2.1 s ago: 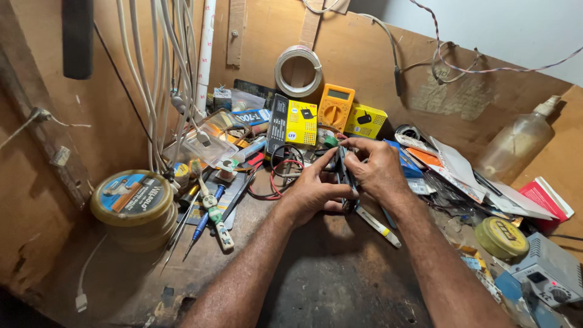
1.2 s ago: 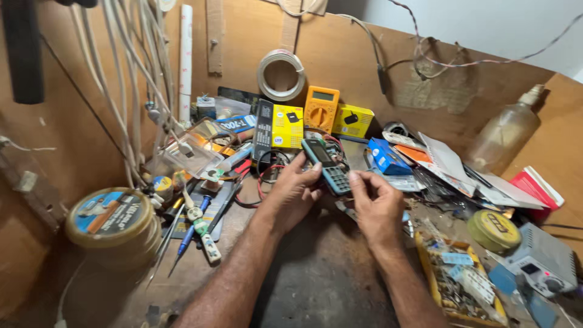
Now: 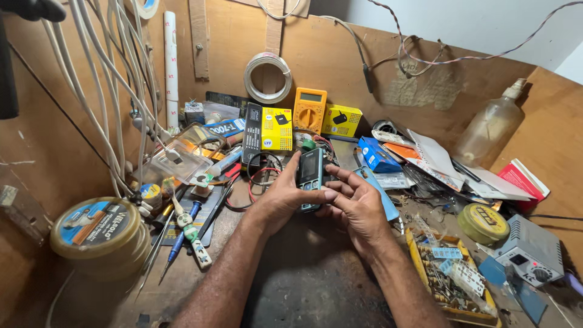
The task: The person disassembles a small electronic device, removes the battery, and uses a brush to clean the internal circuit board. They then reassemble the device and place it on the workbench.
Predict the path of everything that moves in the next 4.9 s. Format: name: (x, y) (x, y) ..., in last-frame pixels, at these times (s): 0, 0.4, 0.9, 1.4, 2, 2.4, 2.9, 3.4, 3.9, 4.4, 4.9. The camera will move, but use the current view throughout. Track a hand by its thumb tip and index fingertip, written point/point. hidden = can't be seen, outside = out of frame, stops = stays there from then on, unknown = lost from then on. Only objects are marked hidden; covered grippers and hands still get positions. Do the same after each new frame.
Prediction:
keypad mobile phone body: (311, 179) (314, 183) (321, 186) (324, 186) (325, 189) (326, 191) (328, 192) (311, 180) stops
blue phone front cover: (311, 179) (314, 183) (321, 186) (324, 186) (325, 189) (326, 191) (328, 192) (311, 180) stops
flat metal pry tool with white label: (340, 219) (340, 219) (340, 219) (340, 219) (340, 219) (340, 219) (340, 219) (340, 219) (336, 209) (348, 191) (315, 155)
left hand: (329, 195)/(310, 150) (322, 201)/(318, 161) (324, 198)/(330, 177) (327, 198)/(328, 171) (328, 205)/(327, 175) (328, 206)/(333, 181) (330, 209)/(335, 178) (321, 190)/(315, 158) (324, 182)/(314, 159) (325, 184)/(300, 150) (324, 189)/(301, 152)
right hand: (327, 192)/(328, 168) (328, 188)/(329, 166) (330, 184)/(339, 159) (337, 182)/(342, 162) (343, 181)/(343, 167) (348, 178)/(345, 168) (354, 178)/(347, 171) (348, 181)/(347, 184) (333, 214)/(350, 209) (347, 175)/(351, 164) (324, 157)/(324, 151)

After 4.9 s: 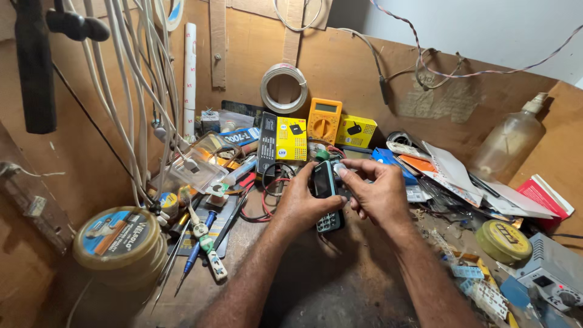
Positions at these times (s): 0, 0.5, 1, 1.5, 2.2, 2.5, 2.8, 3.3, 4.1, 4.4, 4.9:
keypad mobile phone body: (326, 195) (326, 196) (328, 196) (325, 195) (327, 196) (328, 196) (330, 198) (336, 188) stops
blue phone front cover: (326, 195) (326, 196) (328, 196) (325, 195) (327, 196) (328, 196) (330, 198) (337, 187) stops
flat metal pry tool with white label: (340, 172) (335, 175) (339, 175) (353, 198) (353, 199) (342, 176) (346, 179) (374, 208) (378, 213) stops
left hand: (340, 203)/(315, 164) (341, 202)/(316, 163) (343, 203)/(316, 162) (344, 202)/(319, 161) (345, 204)/(318, 163) (346, 208)/(319, 162) (346, 203)/(320, 162) (337, 211)/(331, 165) stops
right hand: (341, 170)/(340, 164) (336, 174)/(335, 170) (339, 173)/(339, 170) (344, 173)/(343, 171) (342, 175)/(341, 174) (343, 176)/(343, 169) (345, 178)/(349, 168) (366, 183)/(365, 177) (367, 188)/(367, 182) stops

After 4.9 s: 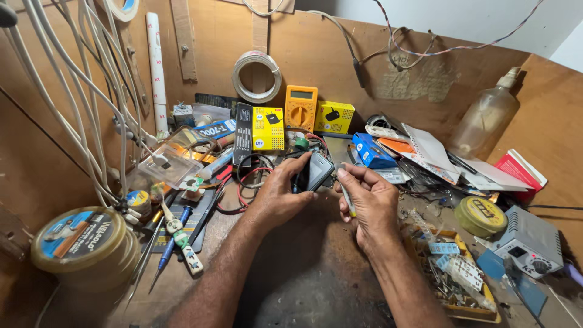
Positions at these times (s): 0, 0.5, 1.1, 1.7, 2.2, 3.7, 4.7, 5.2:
keypad mobile phone body: (314, 174) (303, 179) (308, 185) (312, 187) (309, 187) (311, 189) (319, 191) (313, 194)
blue phone front cover: (316, 173) (303, 179) (306, 183) (309, 186) (306, 187) (291, 170) (289, 168) (261, 164)
dark rubber keypad: hidden hidden (303, 209) (308, 213) (307, 213) (310, 208) (317, 212) (317, 212)
flat metal pry tool with white label: (348, 198) (343, 193) (333, 183) (328, 162) (343, 184) (339, 210) hidden hidden
left hand: (314, 198)/(308, 152) (316, 184)/(299, 148) (320, 187)/(316, 160) (324, 190)/(318, 165) (325, 189)/(314, 157) (313, 176)/(311, 162) (292, 166)/(287, 162) (262, 161)/(247, 139)
right hand: (343, 172)/(341, 166) (338, 167)/(339, 160) (326, 157)/(327, 151) (328, 159)/(330, 157) (330, 158)/(330, 157) (331, 182)/(330, 191) (316, 203)/(327, 197) (319, 200)/(322, 192)

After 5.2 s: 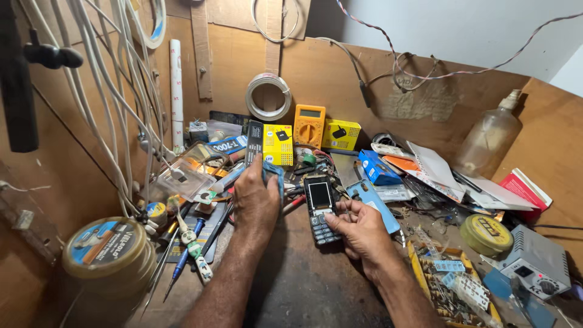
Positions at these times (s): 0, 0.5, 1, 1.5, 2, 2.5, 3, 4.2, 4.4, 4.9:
keypad mobile phone body: (322, 210) (321, 208) (326, 203) (318, 196) (305, 188) (247, 151) (274, 155) (366, 192) (385, 183) (394, 178)
blue phone front cover: (273, 180) (270, 188) (266, 196) (266, 196) (266, 196) (266, 196) (266, 196) (290, 188) (314, 172) (349, 159)
dark rubber keypad: (325, 228) (325, 225) (330, 220) (326, 212) (328, 213) (311, 210) hidden hidden hidden hidden
flat metal pry tool with white label: hidden hidden (356, 212) (347, 208) (342, 208) (329, 203) (349, 198) (398, 219) (413, 215) (421, 210)
left hand: (273, 177)/(259, 156) (280, 167)/(276, 154) (318, 197)/(325, 198) (310, 193)/(315, 191) (302, 183)/(303, 182) (247, 151)/(253, 149) (272, 156)/(273, 152) (278, 209)/(283, 183) (303, 197)/(306, 180) (339, 174)/(339, 169)
right hand: (327, 216)/(330, 209) (328, 214)/(330, 206) (333, 206)/(338, 202) (313, 219)/(336, 204) (315, 223)/(331, 198) (315, 199)/(318, 198) (333, 187)/(341, 186) (373, 203)/(368, 209) (386, 196)/(381, 202) (395, 197)/(391, 203)

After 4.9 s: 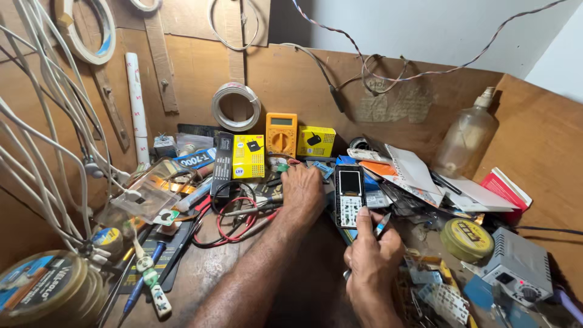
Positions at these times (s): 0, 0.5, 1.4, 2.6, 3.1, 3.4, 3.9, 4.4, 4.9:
keypad mobile phone body: (350, 196) (305, 212) (271, 253) (279, 253) (272, 255) stops
blue phone front cover: (322, 170) (311, 183) stops
flat metal pry tool with white label: (379, 229) (347, 230) (323, 228) (315, 225) (323, 238) stops
yellow tray of small parts: (433, 293) (433, 293) (433, 293) (433, 293) (433, 293) (423, 298) (422, 267) stops
left hand: (313, 186)/(313, 181) (283, 210)/(287, 164) (272, 278)/(270, 226) (269, 267)/(272, 225) (278, 273)/(279, 229) (297, 276)/(303, 237) (339, 280)/(351, 242) (321, 278)/(329, 242) (316, 287)/(322, 249)
right hand: (364, 210)/(362, 217) (328, 220)/(329, 226) (301, 220)/(303, 228) (316, 230)/(325, 200) (383, 261)/(411, 238) outside/(468, 268) (415, 266)/(450, 240) (429, 278)/(440, 278) (428, 282)/(442, 286)

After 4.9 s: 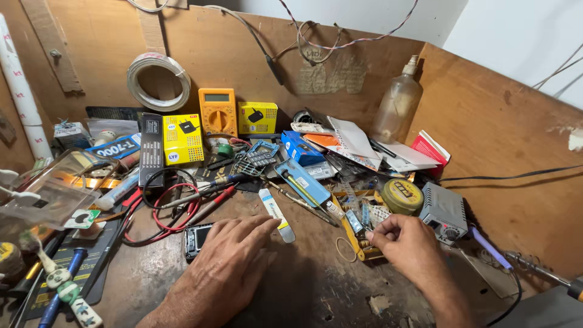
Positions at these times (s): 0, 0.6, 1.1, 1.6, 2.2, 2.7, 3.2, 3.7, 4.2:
tiny electronic component: hidden hidden hidden hidden (352, 215) (292, 224) (275, 216) (275, 226) (269, 218)
left hand: (270, 260)/(273, 222) (268, 261)/(273, 223) (223, 239)/(222, 197) (231, 247)/(232, 201) (307, 234)/(306, 221) (284, 212)/(289, 225) (235, 218)/(225, 191) (221, 261)/(209, 191) (221, 260)/(206, 192)
right hand: (371, 237)/(383, 238) (374, 225)/(386, 224) (369, 231)/(380, 233) (380, 222)/(391, 224) (357, 218)/(355, 209) (294, 234)/(295, 221) (278, 220)/(278, 219) (279, 228)/(282, 222) (272, 219)/(275, 220)

